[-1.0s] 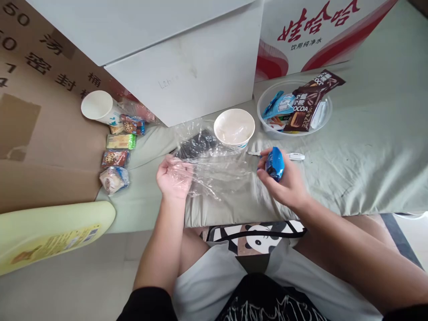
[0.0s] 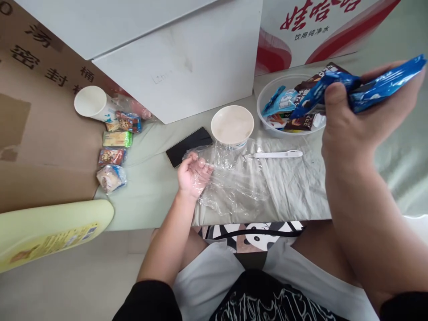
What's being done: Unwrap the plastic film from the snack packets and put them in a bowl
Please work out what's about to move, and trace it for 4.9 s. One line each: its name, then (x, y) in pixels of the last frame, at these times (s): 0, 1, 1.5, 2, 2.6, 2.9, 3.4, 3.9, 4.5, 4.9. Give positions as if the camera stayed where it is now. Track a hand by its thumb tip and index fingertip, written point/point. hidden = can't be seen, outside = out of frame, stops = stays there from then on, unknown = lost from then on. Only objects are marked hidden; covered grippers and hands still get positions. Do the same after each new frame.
blue snack packet strip: (361, 92) (287, 129) (272, 140) (354, 102) (286, 78) (283, 86) (285, 84) stops
clear plastic film sheet: (227, 178) (227, 181) (229, 182) (229, 179) (210, 163) (210, 163) (214, 185) (228, 182) (215, 190) (218, 194)
left hand: (193, 154)/(193, 161) (194, 154)/(193, 163) (195, 155)/(195, 163) (197, 155)/(196, 162) (200, 156)/(198, 161) (200, 156)/(199, 158) (213, 175)/(212, 181) (203, 160)/(202, 166) (181, 172)/(183, 160) (222, 247)/(217, 209)
right hand: (285, 125)/(282, 110) (269, 140)/(268, 122) (266, 145)/(267, 126) (333, 111)/(360, 91) (301, 71)/(296, 56) (279, 83)/(287, 69) (246, 167)/(239, 125) (250, 187)/(255, 190) (250, 197)/(248, 207) (255, 192)/(250, 199)

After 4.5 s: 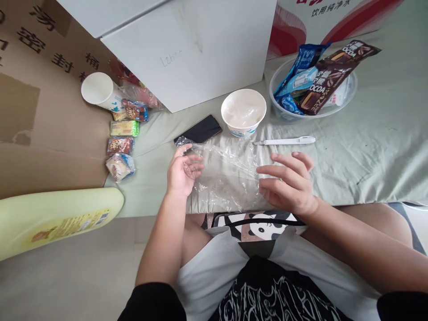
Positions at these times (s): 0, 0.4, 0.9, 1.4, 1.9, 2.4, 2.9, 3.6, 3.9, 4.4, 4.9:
clear plastic film sheet: (226, 174) (230, 177) (231, 168) (226, 169) (232, 163) (229, 155) (233, 165) (236, 165) (238, 164) (233, 161) (239, 161)
left hand: (190, 157)/(192, 146) (235, 227)/(229, 192) (231, 188)/(238, 188) (239, 193)/(242, 199) (200, 162)/(199, 172) (194, 155)/(191, 161) (197, 167)/(199, 173) (216, 168)/(212, 170) (223, 174)/(216, 168) (209, 163)/(205, 169) (214, 165)/(208, 170)
right hand: (262, 180)/(261, 189) (267, 175)/(263, 181) (268, 164)/(265, 166) (264, 162)/(262, 157) (263, 155)/(262, 145) (260, 157)/(264, 140) (263, 157)/(258, 146) (261, 151)/(264, 157) (262, 152)/(263, 151) (263, 152)/(265, 155) (263, 151)/(265, 150)

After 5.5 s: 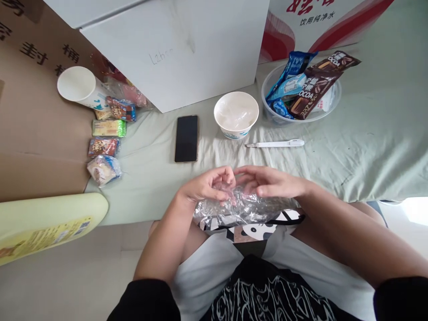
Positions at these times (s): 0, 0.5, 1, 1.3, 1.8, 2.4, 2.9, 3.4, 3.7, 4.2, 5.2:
clear plastic film sheet: (239, 205) (240, 172) (237, 172) (236, 180) (237, 186) (235, 179) (238, 183) (240, 184) (239, 184) (240, 180) (233, 167)
left hand: (232, 200)/(224, 184) (197, 158)/(228, 149) (236, 167)/(235, 166) (230, 169)/(228, 167) (215, 157)/(226, 181) (232, 173)/(222, 155) (236, 171)/(230, 168) (240, 178)/(235, 170) (239, 176)/(234, 164) (228, 169)/(226, 170) (220, 164)/(206, 159)
right hand: (251, 195)/(230, 178) (240, 175)/(247, 175) (243, 172)/(244, 170) (247, 169)/(246, 172) (262, 157)/(246, 180) (243, 175)/(243, 158) (243, 174)/(248, 174) (242, 176)/(246, 172) (244, 176)/(249, 176) (252, 169)/(247, 170) (259, 169)/(259, 162)

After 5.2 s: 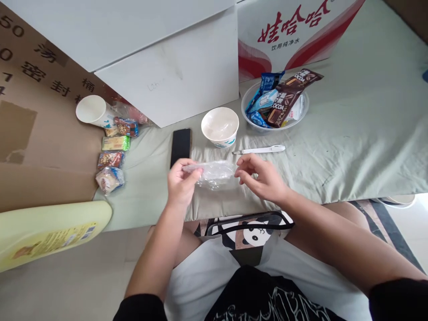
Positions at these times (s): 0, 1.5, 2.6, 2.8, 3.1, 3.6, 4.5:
clear plastic film sheet: (215, 173) (229, 127) (229, 123) (229, 122) (229, 119) hidden hidden
white paper bowl: (220, 127) (232, 123) (232, 124) (232, 123) (233, 120) (253, 100) (403, 18)
clear plastic snack bowl: (275, 107) (275, 107) (275, 107) (275, 107) (275, 106) (320, 98) (409, 60)
left hand: (204, 171)/(193, 167) (237, 147)/(234, 136) (237, 143)/(233, 137) (237, 141)/(233, 134) (237, 139)/(233, 133) (247, 119)/(250, 114) (306, 89)/(307, 81)
right hand: (238, 174)/(238, 167) (299, 85)/(294, 75) (300, 96)/(302, 77) (293, 101)/(294, 82) (292, 110)/(286, 105) (312, 123)/(316, 125) (375, 89)/(380, 94)

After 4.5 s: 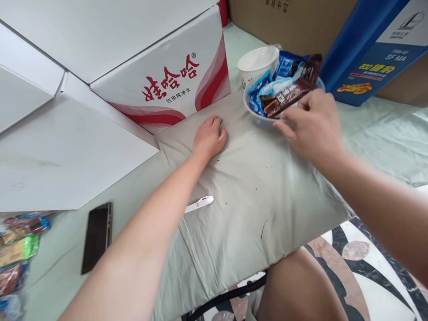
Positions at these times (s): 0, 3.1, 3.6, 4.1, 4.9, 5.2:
white paper cup with blue print: hidden outside (27, 216) (154, 187) (100, 229) (100, 229)
pink translucent bowl: hidden outside hidden hidden (192, 150) (192, 150)
white utility knife: (195, 206) (195, 206) (195, 206) (195, 206) (197, 214) (199, 215)
film-wrapped brown snack packet: hidden hidden (6, 268) (6, 268) (8, 268) (18, 262)
left hand: (222, 131)/(223, 121) (49, 298)/outside (70, 283)/(64, 303) (106, 282)/(94, 306) (44, 266)/(38, 260) (38, 269)/(35, 261)
right hand: (273, 123)/(281, 124) outside unknown

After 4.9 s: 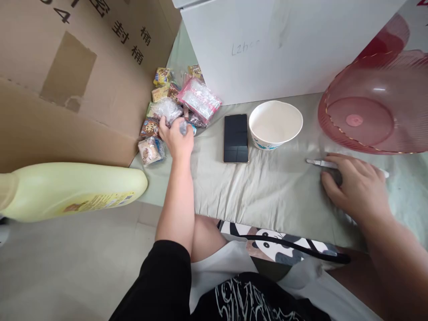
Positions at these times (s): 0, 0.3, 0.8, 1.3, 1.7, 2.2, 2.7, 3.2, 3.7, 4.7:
white utility knife: (341, 167) (340, 168) (342, 169) (353, 164) (335, 159) (333, 158) (334, 160) (319, 171) (338, 160) (362, 169)
film-wrapped brown snack packet: (167, 111) (167, 112) (150, 103) (319, 190) (306, 187) (304, 193) (310, 196) (302, 168) (300, 159) (297, 161)
left hand: (186, 126)/(183, 119) (178, 125)/(177, 118) (162, 122)/(145, 104) (300, 194)/(295, 194) (298, 183)/(302, 171) (288, 175)/(293, 169) (290, 206)/(311, 192) (289, 177)/(307, 169) (303, 169)/(289, 141) (306, 178)/(287, 147)
right hand: (328, 170)/(323, 160) (324, 171)/(319, 166) (323, 170)/(319, 166) (343, 168)/(340, 157) (330, 160)/(327, 150) (331, 166)/(329, 155) (331, 167)/(328, 157) (309, 178)/(313, 162) (336, 171)/(331, 152) (355, 171)/(344, 165)

